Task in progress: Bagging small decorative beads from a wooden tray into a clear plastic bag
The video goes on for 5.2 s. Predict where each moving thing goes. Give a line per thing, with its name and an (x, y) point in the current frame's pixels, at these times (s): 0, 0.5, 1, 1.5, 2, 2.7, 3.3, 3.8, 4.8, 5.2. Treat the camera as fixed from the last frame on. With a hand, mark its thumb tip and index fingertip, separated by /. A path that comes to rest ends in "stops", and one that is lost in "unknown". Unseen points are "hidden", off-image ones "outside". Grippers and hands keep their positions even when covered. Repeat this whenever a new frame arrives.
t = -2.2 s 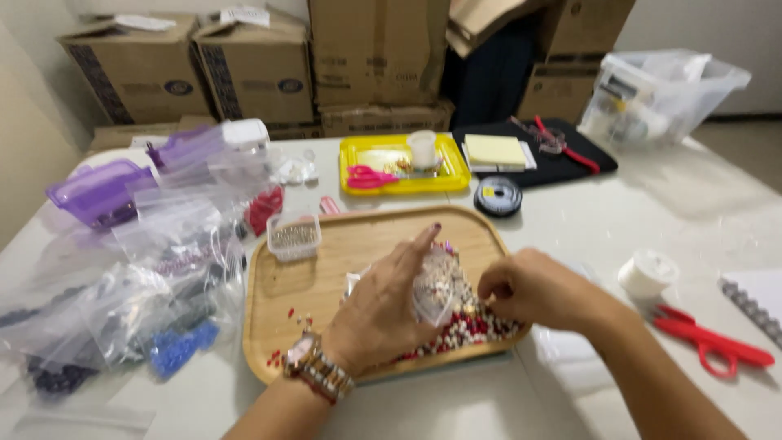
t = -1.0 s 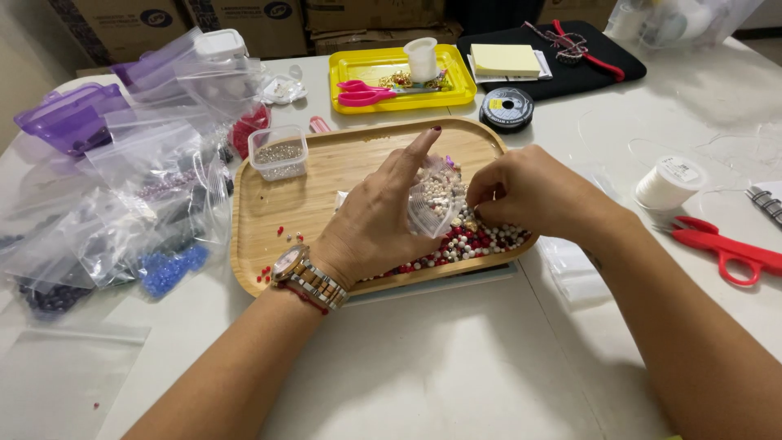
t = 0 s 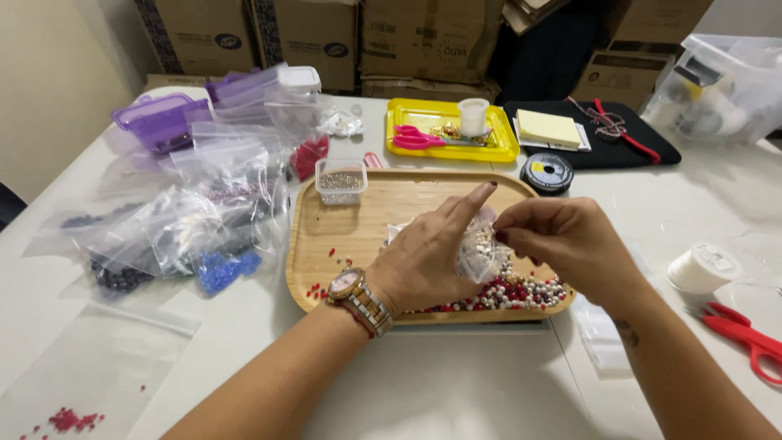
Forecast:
small clear plastic zip bag: (479, 251) (484, 249) (480, 249) (478, 258) (478, 270) (482, 251) stops
small metallic bead: hidden (516, 235) (447, 238) (384, 240) (326, 242) stops
left hand: (481, 283)/(498, 180) (479, 287)/(501, 180) (476, 287)/(497, 182) (486, 283)/(475, 238) (487, 285)/(494, 208) (498, 282)/(498, 191) (494, 277)/(499, 186) (498, 269)/(496, 185) (490, 282)/(497, 184) (497, 276)/(498, 185)
right hand: (503, 239)/(495, 229) (523, 230)/(512, 237) (525, 227)/(522, 223) (356, 203)/(354, 207) (325, 231)/(327, 223) (542, 279)/(535, 280) (544, 289)/(536, 296) (556, 245)/(546, 234) (565, 331)/(548, 327) (559, 328)/(564, 312)

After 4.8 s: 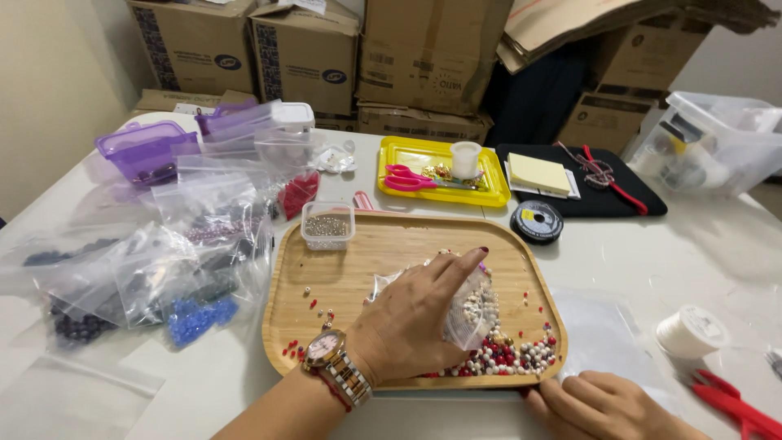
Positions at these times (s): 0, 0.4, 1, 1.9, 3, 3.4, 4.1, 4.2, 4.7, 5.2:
small clear plastic zip bag: (468, 312) (465, 313) (467, 312) (466, 309) (461, 294) (461, 241) (432, 191) (431, 189) (428, 206) (414, 221)
left hand: (473, 348)/(483, 248) (480, 344)/(483, 249) (475, 351)/(480, 246) (470, 342)/(474, 273) (492, 343)/(465, 231) (492, 285)/(489, 166) (452, 221)/(445, 131) (452, 213)/(440, 132) (460, 220)/(472, 186) (472, 194)/(428, 213)
right hand: (549, 398)/(531, 394) (543, 390)/(548, 372) (502, 260)/(504, 264) (388, 234)/(394, 232) (531, 341)/(520, 347) (476, 218)/(463, 227) (457, 209)/(432, 201) (448, 210)/(434, 211) (462, 229)/(438, 225) (456, 201)/(458, 213)

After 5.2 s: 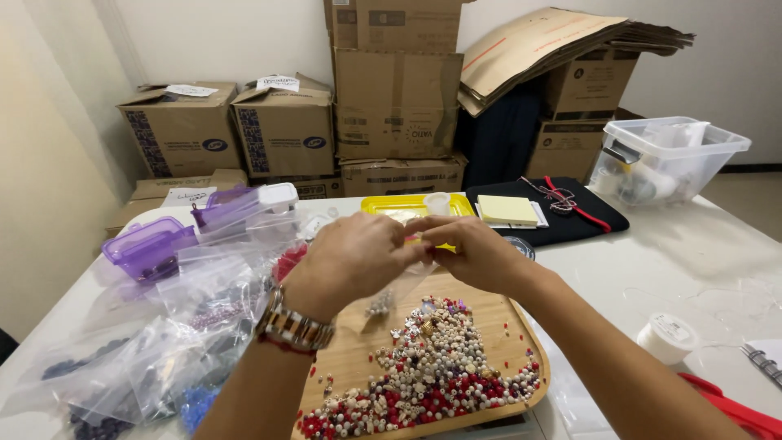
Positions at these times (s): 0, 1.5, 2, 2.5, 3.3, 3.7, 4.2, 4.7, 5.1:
small clear plastic zip bag: (393, 279) (423, 302) (432, 304) (435, 304) (439, 309) (426, 309) (427, 312) (419, 304) (423, 305)
left hand: (435, 251)/(404, 270) (393, 285)/(398, 306) (405, 290)/(403, 314) (397, 287)/(402, 318) (406, 295)/(418, 300) (388, 297)/(408, 312) (390, 305)/(408, 315) (376, 293)/(387, 318) (376, 297)/(397, 319)
right hand: (428, 254)/(431, 265) (522, 366)/(517, 377) (477, 291)/(478, 287) (530, 378)/(519, 381) (520, 368)/(518, 370) (457, 304)/(450, 307) (466, 313)/(468, 305) (545, 371)/(536, 366) (545, 374)/(531, 380)

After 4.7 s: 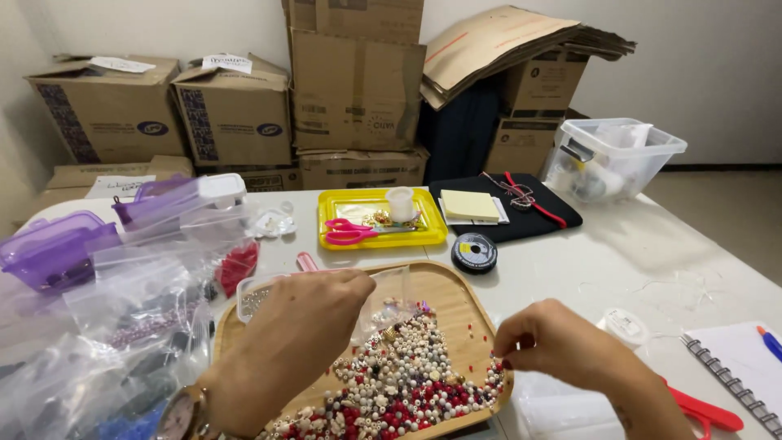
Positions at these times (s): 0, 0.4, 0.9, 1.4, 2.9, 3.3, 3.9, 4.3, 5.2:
small clear plastic zip bag: (382, 306) (387, 307) (389, 305) (390, 305) (387, 302) (377, 287) (373, 287) (379, 289) (390, 304)
left hand: (336, 295)/(349, 321) (336, 299)/(359, 322) (340, 296)/(357, 325) (341, 292)/(356, 324) (341, 289)/(354, 316) (333, 282)/(342, 308) (323, 290)/(341, 301) (335, 292)/(343, 307) (351, 295)/(365, 316)
right hand: (507, 366)/(498, 362) (507, 369)/(493, 376) (500, 370)/(482, 380) (490, 373)/(478, 380) (525, 414)/(523, 418) (482, 305)/(482, 307) (503, 376)/(499, 385) (500, 371)/(489, 379) (415, 284)/(411, 283)

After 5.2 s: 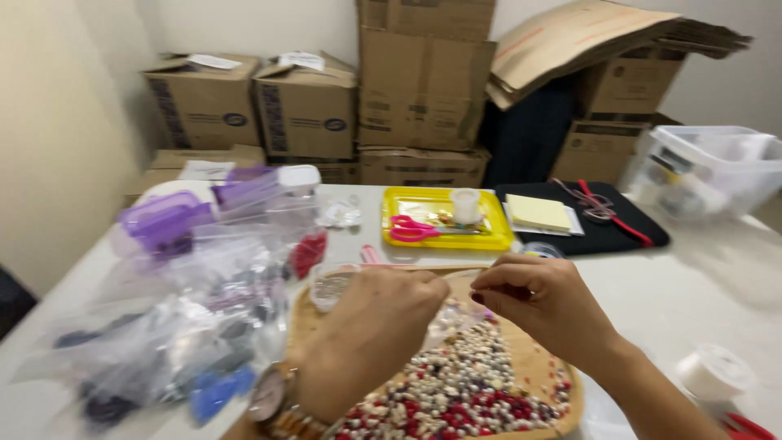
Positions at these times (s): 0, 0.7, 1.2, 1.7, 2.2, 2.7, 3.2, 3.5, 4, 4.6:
small clear plastic zip bag: (452, 312) (452, 312) (450, 311) (444, 299) (444, 298) (443, 298) (441, 293) (436, 290) (439, 292) (453, 308)
left hand: (413, 298)/(426, 321) (400, 297)/(417, 329) (412, 301)/(423, 325) (407, 288)/(415, 315) (384, 292)/(407, 318) (390, 299)/(413, 313) (381, 302)/(405, 313) (386, 294)/(406, 300) (383, 297)/(405, 306) (400, 305)/(421, 322)
right hand: (478, 294)/(474, 292) (565, 406)/(556, 407) (540, 354)/(542, 359) (561, 368)/(559, 371) outside/(558, 418) (595, 396)/(575, 386) (568, 365)/(561, 365) outside/(536, 378) outside/(516, 372) (561, 367)/(549, 365)

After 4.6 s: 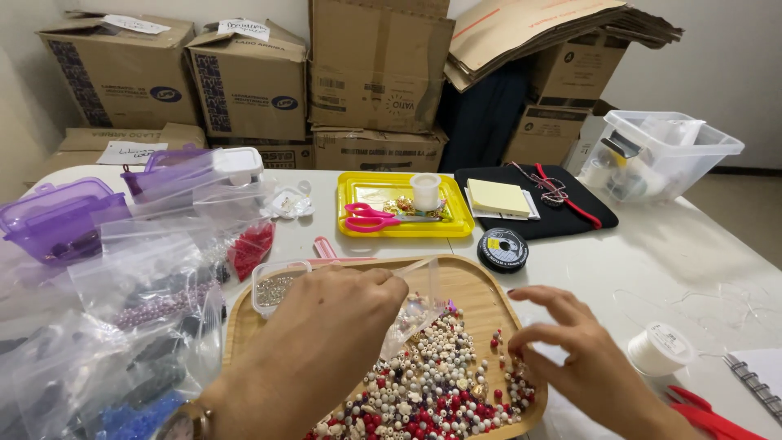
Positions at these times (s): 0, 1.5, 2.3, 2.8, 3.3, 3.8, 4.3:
small white bead: hidden hidden hidden hidden (417, 319) (485, 336) (482, 339)
right hand: (522, 355)/(511, 355) (512, 376)/(502, 376) (504, 371)/(490, 376) (501, 363)/(488, 362) (421, 323)/(404, 316) (490, 332)/(470, 342) (484, 336)/(467, 339)

